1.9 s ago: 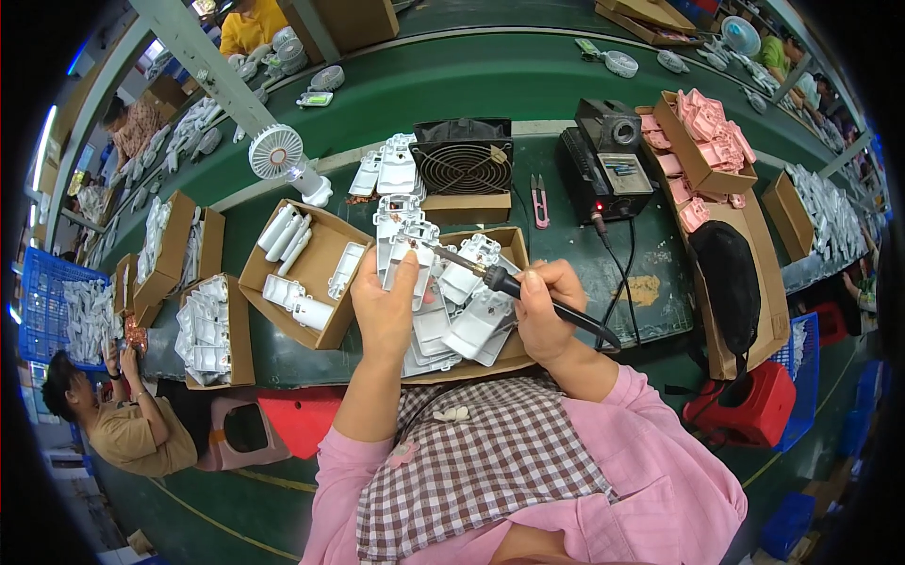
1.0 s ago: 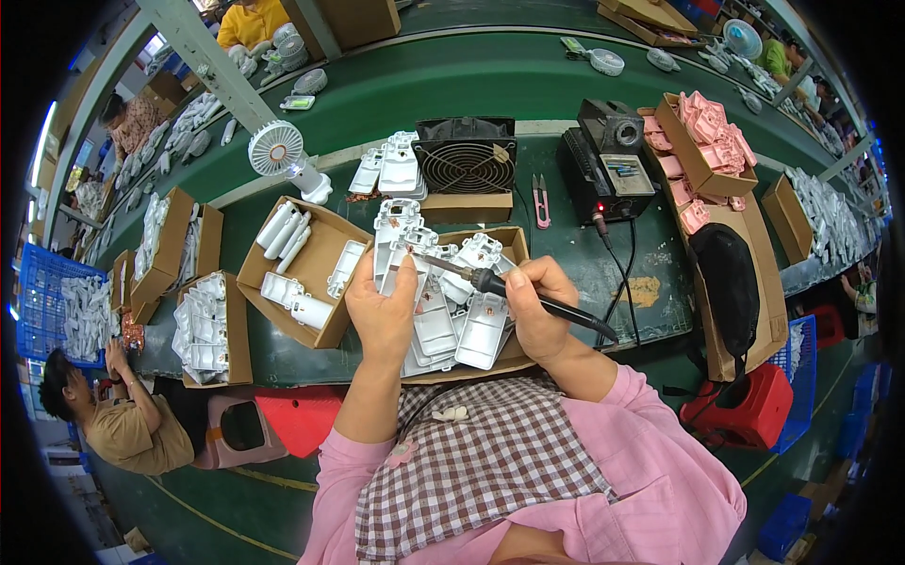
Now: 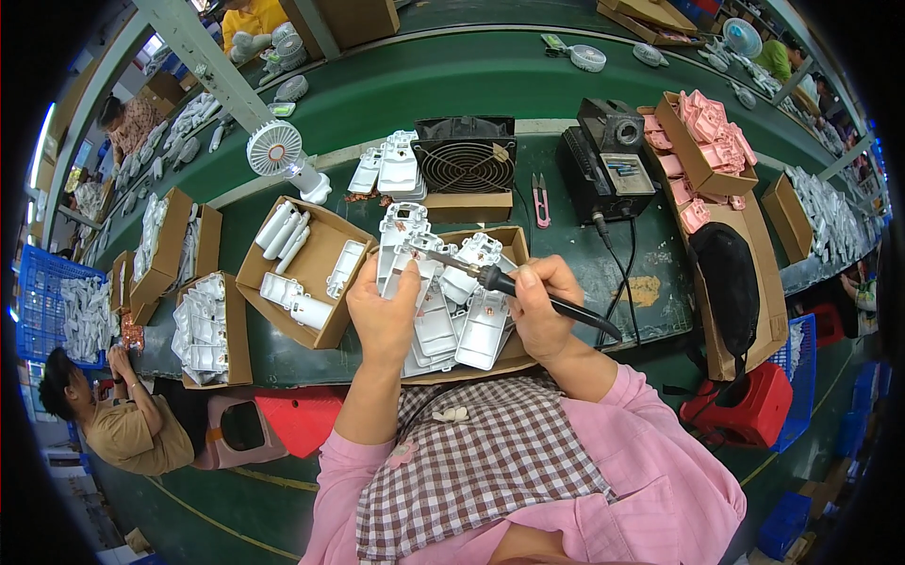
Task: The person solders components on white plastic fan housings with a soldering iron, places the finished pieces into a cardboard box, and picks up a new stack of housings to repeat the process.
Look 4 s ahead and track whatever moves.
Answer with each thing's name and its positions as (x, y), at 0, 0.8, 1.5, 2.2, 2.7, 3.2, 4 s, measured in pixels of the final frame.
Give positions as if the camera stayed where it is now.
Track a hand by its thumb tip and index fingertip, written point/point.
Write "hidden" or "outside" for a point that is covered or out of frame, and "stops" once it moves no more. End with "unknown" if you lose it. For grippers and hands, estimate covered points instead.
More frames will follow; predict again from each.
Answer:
stack of white fan housings: (406, 249) (402, 268) (409, 269) (407, 269) (406, 269) (406, 277) (388, 287)
left hand: (413, 267)/(411, 256) (391, 256)/(406, 245) (405, 260)/(419, 252) (404, 261)/(417, 252) (401, 261)/(413, 252) (417, 270)/(409, 249) (296, 319)/(301, 304)
right hand: (522, 273)/(520, 283) (523, 285)/(519, 287) (505, 280)/(506, 287) (509, 277)/(509, 285) (505, 279)/(507, 287) (528, 277)/(529, 286) (519, 273)/(518, 281)

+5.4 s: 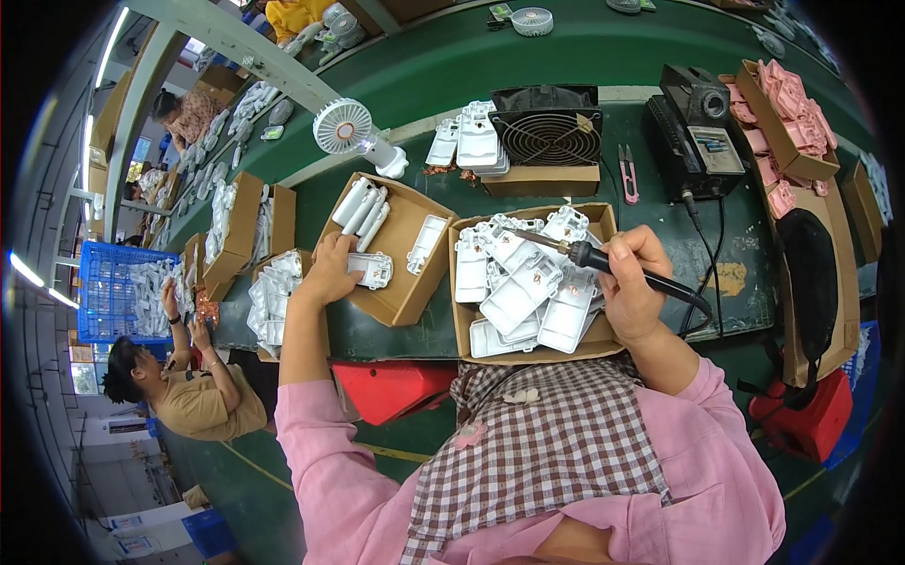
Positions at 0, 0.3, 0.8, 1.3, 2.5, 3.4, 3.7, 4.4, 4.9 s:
stack of white fan housings: (362, 268) (374, 282) (351, 208) (360, 216) (380, 224) (374, 248) (497, 244) (482, 236) (483, 237)
left hand: (354, 266)/(351, 235) (375, 287)/(361, 251) (350, 213)/(337, 204) (364, 227)/(349, 221) (404, 247)/(383, 235) (384, 256)/(386, 223) (515, 254)/(502, 217) (499, 246)/(486, 223) (501, 248)/(490, 228)

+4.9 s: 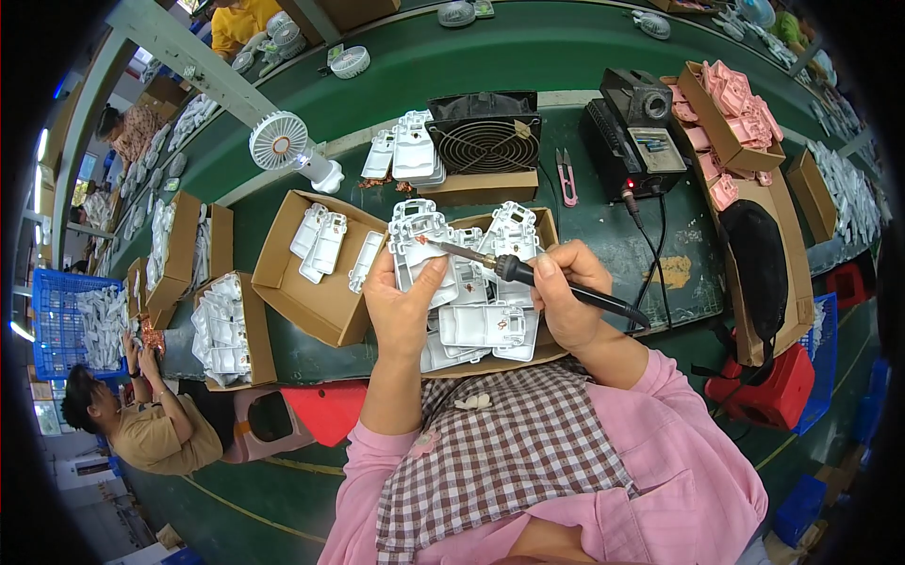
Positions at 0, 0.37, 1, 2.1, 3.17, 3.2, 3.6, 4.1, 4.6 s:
left hand: (441, 260)/(428, 240) (441, 261)/(429, 241) (449, 263)/(437, 242) (415, 253)/(409, 237) (418, 259)/(413, 241) (420, 259)/(415, 241) (427, 262)/(422, 247) (420, 256)/(420, 241) (420, 255)/(419, 242)

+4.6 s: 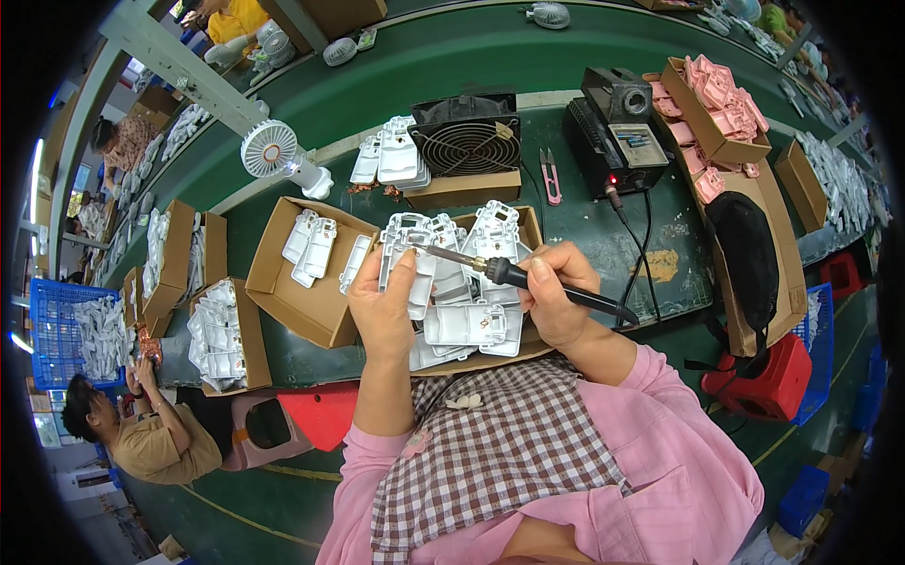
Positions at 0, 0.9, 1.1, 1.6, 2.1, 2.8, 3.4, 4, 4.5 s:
black soldering iron: (525, 280) (521, 276) (519, 276) (514, 277) (518, 275) (526, 274) (533, 274) (679, 210) (674, 131)
cardboard box of soldered housings: (470, 292) (470, 292) (470, 292) (470, 292) (470, 292) (470, 292) (470, 292) (460, 316) (367, 141)
stack of white fan housings: (407, 260) (407, 254) (407, 255) (408, 256) (414, 258) (385, 269) (403, 291) (403, 291) hidden
left hand: (406, 256)/(406, 243) (407, 252)/(409, 242) (406, 253)/(409, 243) (407, 255)/(410, 243) (415, 262)/(412, 247) (381, 269)/(367, 248) (383, 321)/(371, 298) (365, 359)/(359, 333) (205, 238)/(208, 205)
right hand: (533, 266)/(529, 272) (525, 262)/(526, 269) (522, 262)/(525, 270) (517, 263)/(520, 271) (519, 261)/(522, 270) (534, 259)/(534, 268) (540, 259)/(537, 267) (685, 187)/(680, 197) (668, 111)/(672, 127)

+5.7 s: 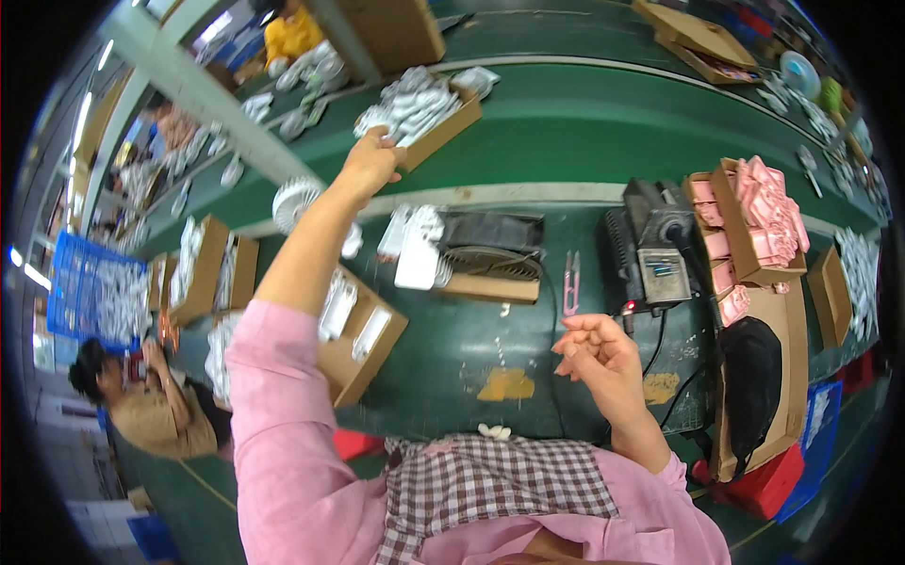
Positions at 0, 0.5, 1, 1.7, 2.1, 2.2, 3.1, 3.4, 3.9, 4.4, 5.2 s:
cardboard box of soldered housings: (424, 121) (213, 266) stops
shallow cardboard box: (346, 336) (346, 336) (323, 343) (326, 368) (332, 378) (334, 378) (375, 381) (407, 391) (451, 392) (464, 389) (461, 388)
cardboard box of unsoldered housings: (223, 360) (223, 360) (223, 360) (223, 360) (223, 360) (223, 360) (223, 360) (246, 365) (292, 360) (334, 337) (334, 337)
stack of white fan housings: (337, 305) (332, 303) (330, 296) (367, 345) (334, 352) (341, 355) (182, 359) (195, 378) (239, 408) (266, 420) (281, 395)
left hand: (397, 147)/(391, 133) (342, 319)/(316, 307) (328, 307)/(315, 296) (365, 358)/(376, 330) (336, 360)/(336, 336) (338, 365)/(335, 335) (193, 363)/(184, 355) (192, 378)/(194, 366) (239, 406)/(237, 391) (270, 420)/(258, 403) (287, 406)/(268, 366)
right hand: (569, 347)/(567, 320) (415, 421)/(416, 405) (382, 395)/(358, 368) (394, 398)/(379, 384) (398, 397)/(382, 384) (399, 397)/(383, 384) (457, 399)/(443, 394) (497, 401)/(485, 401) (544, 381)/(534, 388) (559, 379)/(550, 385) (555, 380)/(546, 386)

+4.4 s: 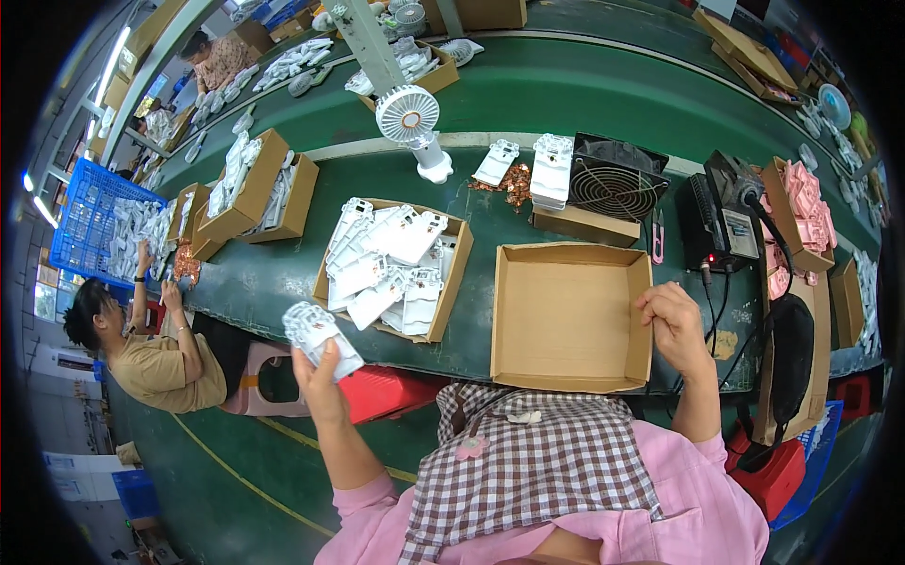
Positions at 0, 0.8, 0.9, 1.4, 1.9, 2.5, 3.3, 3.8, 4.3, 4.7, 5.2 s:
black soldering iron: (755, 205) (755, 205) (755, 205) (755, 205) (755, 205) (755, 205) (755, 205) (755, 205) (755, 205) (760, 210) (783, 268)
stack of white fan housings: (322, 340) (354, 307) (358, 313) (379, 318) (360, 312) (363, 316) (374, 292) (300, 258) (279, 286) (440, 278) (488, 263)
left hand: (328, 341)/(311, 322) (359, 322)/(340, 275) (363, 331)/(352, 281) (378, 343)/(365, 294) (366, 332)/(362, 295) (372, 335)/(351, 276) (399, 319)/(373, 259) (311, 258)/(301, 243) (295, 286)/(281, 261) (454, 305)/(440, 241) (512, 288)/(472, 233)
right hand: (660, 315)/(655, 318) (657, 316)/(651, 319) (656, 315)/(651, 318) (654, 315)/(648, 318) (655, 316)/(649, 318) (658, 317)/(649, 320) (658, 331)/(652, 333) (654, 330)/(647, 331) (668, 303)/(662, 302) (764, 219)/(770, 219) (789, 262)/(788, 275)

